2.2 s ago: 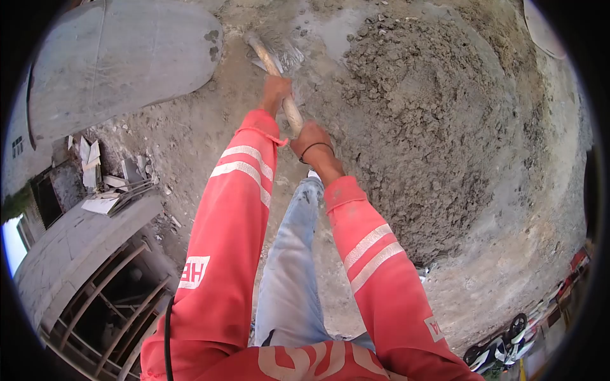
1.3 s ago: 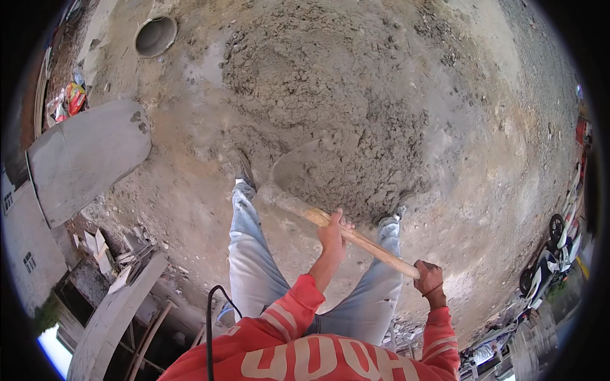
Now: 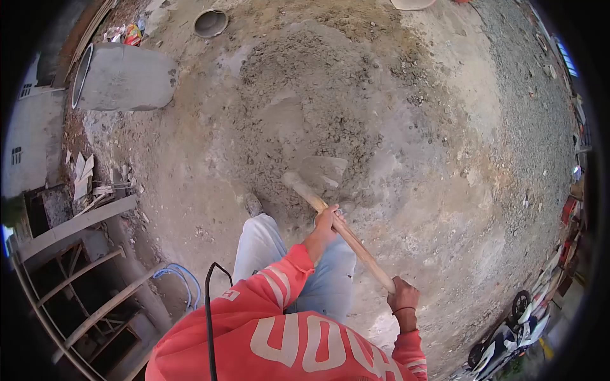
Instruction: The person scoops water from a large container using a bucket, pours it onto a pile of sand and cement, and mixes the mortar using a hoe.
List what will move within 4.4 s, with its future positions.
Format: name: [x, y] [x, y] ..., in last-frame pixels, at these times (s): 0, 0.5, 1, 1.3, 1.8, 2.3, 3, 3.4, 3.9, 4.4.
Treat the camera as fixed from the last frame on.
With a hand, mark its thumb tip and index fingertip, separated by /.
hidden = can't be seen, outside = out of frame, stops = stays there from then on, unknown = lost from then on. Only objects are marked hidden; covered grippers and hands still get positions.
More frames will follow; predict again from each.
hoe with wooden handle: [326, 211] [292, 262] [245, 274] [251, 241] [273, 141] [288, 183] [263, 214] [272, 142] [305, 209] [297, 200]
left hand: [335, 204]/[333, 209] [300, 252]/[301, 255] [258, 268]/[261, 268] [261, 233]/[264, 233] [280, 131]/[283, 132] [297, 169]/[301, 173] [272, 206]/[275, 205] [279, 128]/[283, 129] [310, 194]/[315, 198] [306, 188]/[308, 187]
right hand: [391, 290]/[394, 285] [356, 319]/[360, 309] [264, 283]/[266, 282] [265, 244]/[266, 244] [317, 118]/[319, 115] [351, 163]/[347, 160] [278, 216]/[279, 216] [312, 118]/[314, 114] [366, 186]/[361, 183] [317, 191]/[319, 190]

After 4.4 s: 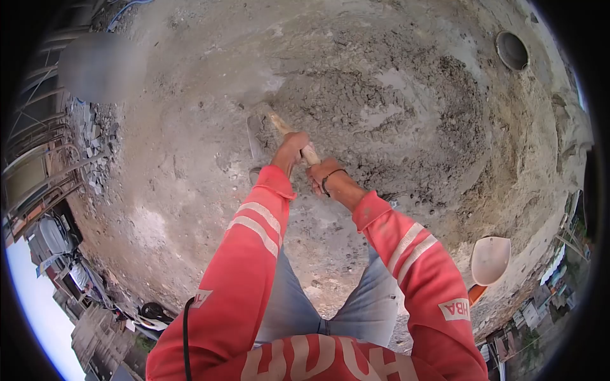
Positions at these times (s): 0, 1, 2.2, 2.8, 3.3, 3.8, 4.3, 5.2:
hoe with wooden handle: [288, 133] [398, 140] [378, 133] [389, 89] [387, 188] [408, 119] [457, 136] [315, 4]
left hand: [305, 140]/[307, 143] [400, 151]/[396, 151] [382, 157]/[376, 149] [389, 100]/[380, 96] [406, 193]/[400, 192] [407, 128]/[402, 119] [452, 143]/[447, 135] [330, 28]/[310, 19]
right hand: [304, 174]/[308, 179] [382, 242]/[393, 233] [324, 235]/[334, 231] [386, 169]/[394, 161] [400, 296]/[408, 289] [361, 210]/[369, 203] [408, 190]/[415, 188] [332, 64]/[338, 57]

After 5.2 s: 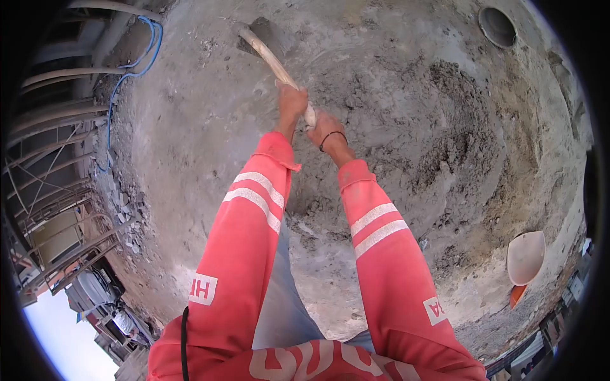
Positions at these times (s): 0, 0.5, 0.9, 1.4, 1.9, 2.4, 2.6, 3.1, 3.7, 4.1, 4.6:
hoe with wooden handle: [278, 70] [387, 205] [379, 259] [370, 110] [418, 161] [361, 107] [357, 53] [388, 140] [318, 100] [330, 73] [399, 220]
left hand: [302, 90]/[282, 85] [382, 183]/[381, 187] [394, 253]/[389, 254] [384, 117]/[369, 108] [421, 169]/[413, 167] [380, 132]/[368, 121] [366, 75]/[343, 54] [388, 146]/[382, 148] [338, 113]/[324, 105] [343, 98]/[332, 90] [407, 212]/[402, 213]
right hand: [311, 135]/[317, 124] [420, 280]/[424, 267] [418, 339]/[423, 333] [371, 217]/[382, 203] [393, 258]/[400, 251] [356, 229]/[366, 222] [356, 123]/[364, 116] [383, 234]/[391, 225] [336, 207]/[344, 204] [334, 145]/[342, 139] [428, 307]/[433, 300]

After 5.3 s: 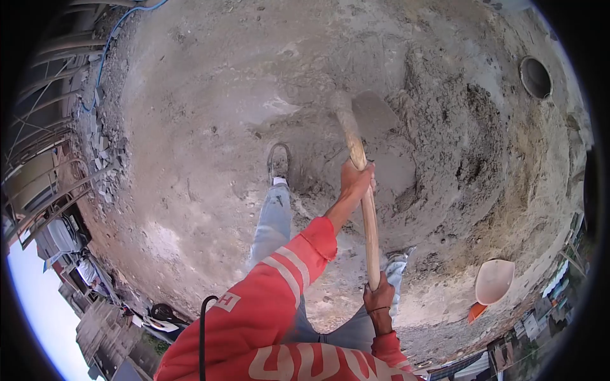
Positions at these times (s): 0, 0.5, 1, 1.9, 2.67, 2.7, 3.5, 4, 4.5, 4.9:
hoe with wooden handle: [359, 162] [248, 84] [380, 164] [373, 190] [252, 130] [262, 133] [414, 260] [425, 181] [433, 193] [370, 192]
left hand: [372, 163]/[367, 165] [265, 85]/[263, 88] [376, 150]/[373, 150] [388, 194]/[383, 197] [269, 130]/[269, 131] [279, 133]/[279, 134] [423, 245]/[418, 250] [430, 178]/[424, 178] [431, 194]/[426, 192] [388, 210]/[380, 205]
right hand: [366, 284]/[376, 274] [287, 133]/[292, 121] [406, 239]/[410, 225] [386, 301]/[394, 290] [292, 181]/[296, 170] [304, 188]/[307, 176] [450, 303]/[454, 298] [380, 271]/[388, 263] [389, 269]/[397, 262] [343, 296]/[351, 287]

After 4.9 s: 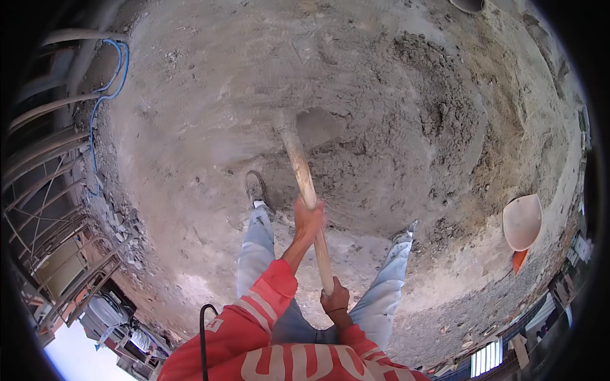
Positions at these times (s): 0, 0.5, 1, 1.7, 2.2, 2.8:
hoe with wooden handle: [306, 186] [304, 162] [353, 251] [262, 183] [221, 166] [350, 215]
left hand: [322, 196]/[316, 194] [308, 153]/[308, 158] [376, 251]/[371, 253] [274, 180]/[271, 182] [234, 162]/[235, 164] [353, 201]/[351, 204]
right hand: [323, 288]/[329, 279] [336, 233]/[343, 219] [411, 304]/[414, 301] [317, 260]/[319, 247] [258, 203]/[260, 190] [412, 269]/[415, 259]

